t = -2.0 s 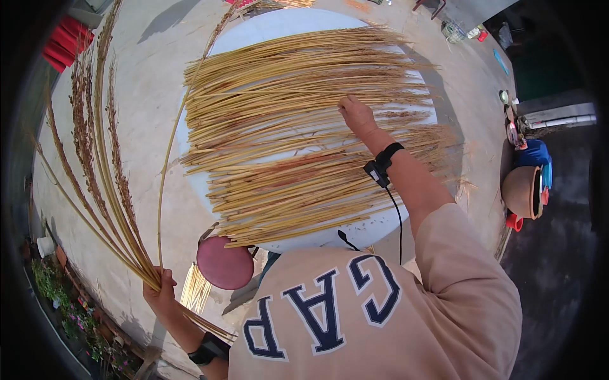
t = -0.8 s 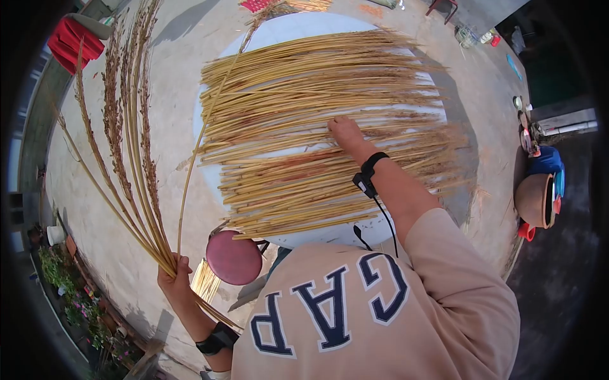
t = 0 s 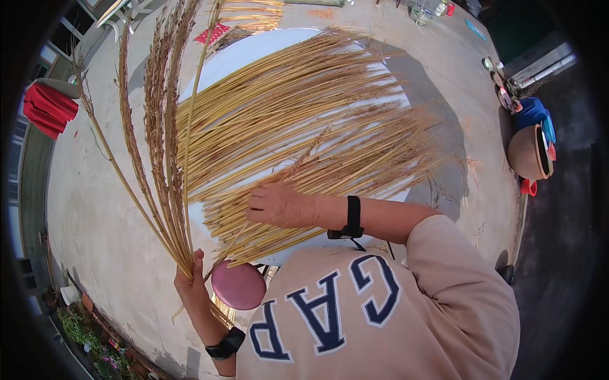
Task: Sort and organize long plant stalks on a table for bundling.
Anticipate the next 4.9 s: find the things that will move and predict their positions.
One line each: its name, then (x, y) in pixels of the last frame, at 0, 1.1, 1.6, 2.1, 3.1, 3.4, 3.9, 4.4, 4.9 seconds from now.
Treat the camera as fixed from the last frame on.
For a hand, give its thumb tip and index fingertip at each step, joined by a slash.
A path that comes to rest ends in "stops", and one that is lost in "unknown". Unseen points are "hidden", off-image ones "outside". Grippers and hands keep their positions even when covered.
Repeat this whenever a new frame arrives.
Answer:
bunch of sorghum stalks: (164, 180) (117, 236) (112, 236) (140, 200) (155, 224) (131, 237) (136, 222) (139, 228) (142, 234)
stalk with reddish seed head: (255, 217) (145, 220) (136, 215) (167, 182) (178, 215) (147, 228) (154, 213) (157, 216) (158, 222)
thin yellow stalk: hidden (284, 156) (280, 144) (273, 208) (203, 212) (169, 218) (177, 208) (179, 210) (179, 215)
left hand: (197, 258)/(198, 256) (180, 294)/(179, 292) (172, 287)/(171, 285) (188, 264)/(189, 262) (194, 296)/(193, 295) (179, 300)/(180, 301) (181, 291)/(181, 291) (183, 291)/(183, 290) (186, 297)/(185, 297)
right hand: (264, 212)/(258, 210) (296, 156)/(292, 153) (300, 144)/(298, 142) (287, 202)/(285, 200) (291, 129)/(286, 109) (297, 152)/(292, 139) (282, 165)/(277, 149) (290, 148)/(285, 142) (291, 134)/(284, 129)

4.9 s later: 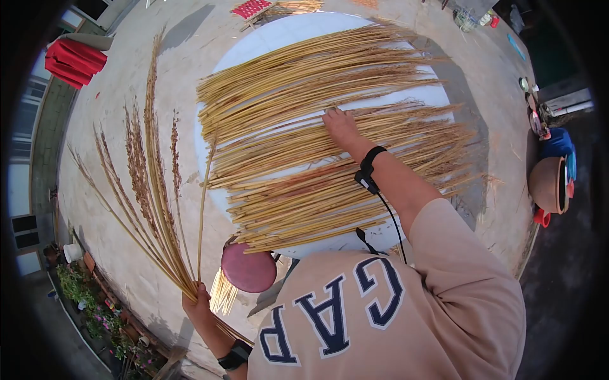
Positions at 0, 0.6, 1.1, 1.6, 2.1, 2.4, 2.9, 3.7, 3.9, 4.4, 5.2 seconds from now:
bunch of sorghum stalks: (159, 217) (157, 213) (184, 195) (314, 162) (219, 165) (201, 170) (227, 176) (178, 175) (183, 175) (175, 184) (294, 123)
stalk with reddish seed head: (178, 204) (179, 198) (209, 180) hidden hidden hidden hidden hidden hidden hidden hidden
thin yellow stalk: (203, 199) (201, 197) (230, 186) (241, 184) (252, 181) (241, 171) (232, 167) (218, 159) (223, 162) (212, 165) hidden
thin yellow stalk: (319, 118) (302, 132) hidden hidden hidden hidden hidden hidden hidden hidden hidden
thin yellow stalk: hidden hidden hidden hidden hidden hidden hidden hidden hidden (330, 137) (317, 177)
left hand: (201, 286)/(200, 286) (204, 281)/(201, 281) (216, 266)/(213, 266) (267, 239)/(263, 230) (220, 259)/(218, 250) (217, 260)/(213, 253) (228, 257)/(223, 250) (206, 254)/(203, 248) (207, 255)/(204, 249) (203, 255)/(199, 250) (252, 212)/(245, 214)
right hand: (332, 126)/(326, 119) (321, 138)/(322, 133) (333, 162)/(323, 139) (312, 206)/(310, 200) (352, 131)/(354, 114) (336, 163)/(332, 157) (345, 146)/(343, 143) (348, 144)/(345, 141) (345, 144)/(342, 141) (344, 143)/(343, 141) (345, 166)/(338, 164)

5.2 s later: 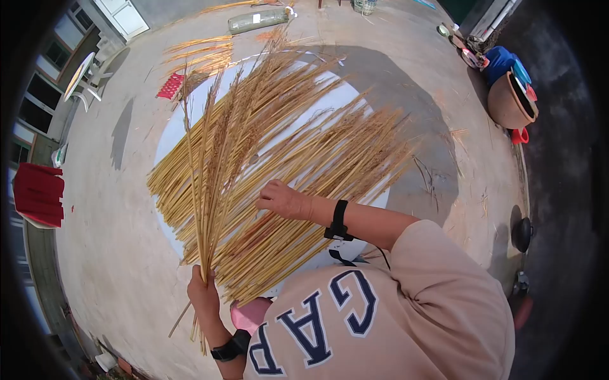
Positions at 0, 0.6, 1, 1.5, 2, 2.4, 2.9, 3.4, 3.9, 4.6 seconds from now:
bunch of sorghum stalks: (211, 190) (210, 219) (133, 284) (161, 268) (171, 272) (162, 285) (162, 284) (158, 272) (166, 252) (146, 304)
slender stalk with sparse tip: hidden hidden hidden hidden hidden (236, 171) (237, 176) (210, 208) (187, 231) (154, 270)
left hand: (208, 271)/(204, 274) (211, 295)/(206, 296) (181, 335)/(177, 333) (200, 329)/(198, 328) (208, 331)/(204, 329) (207, 338)/(202, 334) (203, 335)/(199, 333) (198, 326)/(195, 323) (198, 311)/(192, 305) (198, 343)/(198, 344)
right hand: (270, 204)/(262, 206) (269, 184)/(260, 174) (265, 187)/(256, 171) (245, 186)/(235, 173) (240, 170)/(231, 166) (239, 167)/(234, 165) (240, 178)/(236, 175) (222, 214)/(221, 208) (195, 218)/(182, 214) (232, 176)/(227, 176)

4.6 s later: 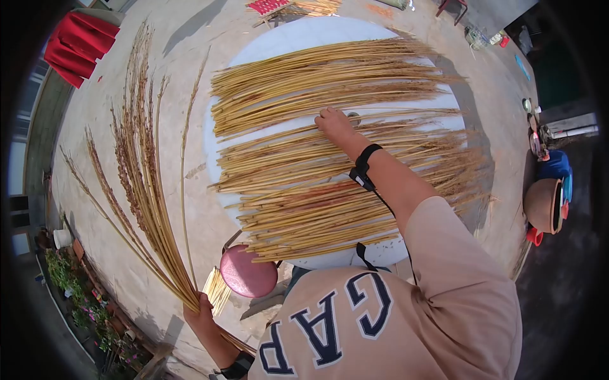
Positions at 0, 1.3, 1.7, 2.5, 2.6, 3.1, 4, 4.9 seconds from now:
bunch of sorghum stalks: (152, 223) (122, 220) (147, 231) (238, 169) (198, 181) (167, 214) (175, 210) (277, 183)
long yellow stalk: (319, 126) (158, 154) (187, 170) (285, 131) (231, 133) (186, 153) (189, 152) hidden
long yellow stalk: hidden (343, 113) (337, 116) (334, 144) (265, 143) (221, 158) (221, 156) hidden
long yellow stalk: hidden hidden hidden hidden hidden (342, 120) (338, 122) (308, 173)
left hand: (203, 295)/(202, 295) (190, 295)/(187, 294) (202, 303)/(201, 304) (245, 268)/(238, 258) (227, 274)/(221, 266) (216, 293)/(214, 292) (225, 289)/(224, 288) (259, 281)/(255, 271)
right hand: (325, 125)/(319, 121) (351, 116)/(348, 108) (344, 116)/(342, 111) (335, 182)/(330, 172) (344, 155)/(341, 141) (355, 132)/(352, 124) (365, 132)/(368, 129) (346, 219)/(345, 210)

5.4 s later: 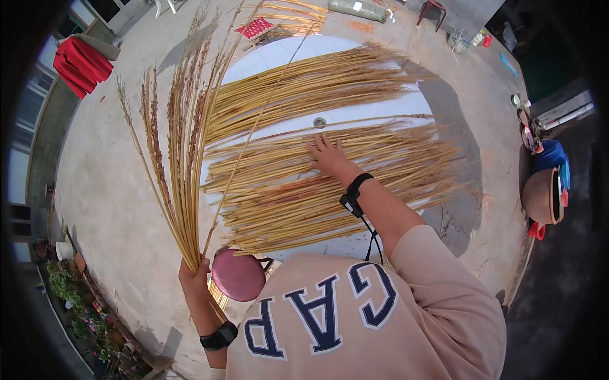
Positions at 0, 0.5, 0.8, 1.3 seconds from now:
bunch of sorghum stalks: (183, 176) (179, 178) (164, 185) (149, 206)
long yellow stalk: (243, 152) (237, 146) (220, 153) (202, 163)
left hand: (206, 262)/(200, 255) (204, 255)/(200, 252) (199, 260)/(195, 257) (195, 272)/(191, 270)
right hand: (311, 163)/(309, 143) (319, 156)/(317, 141) (317, 153)/(313, 148) (317, 133)/(313, 130)

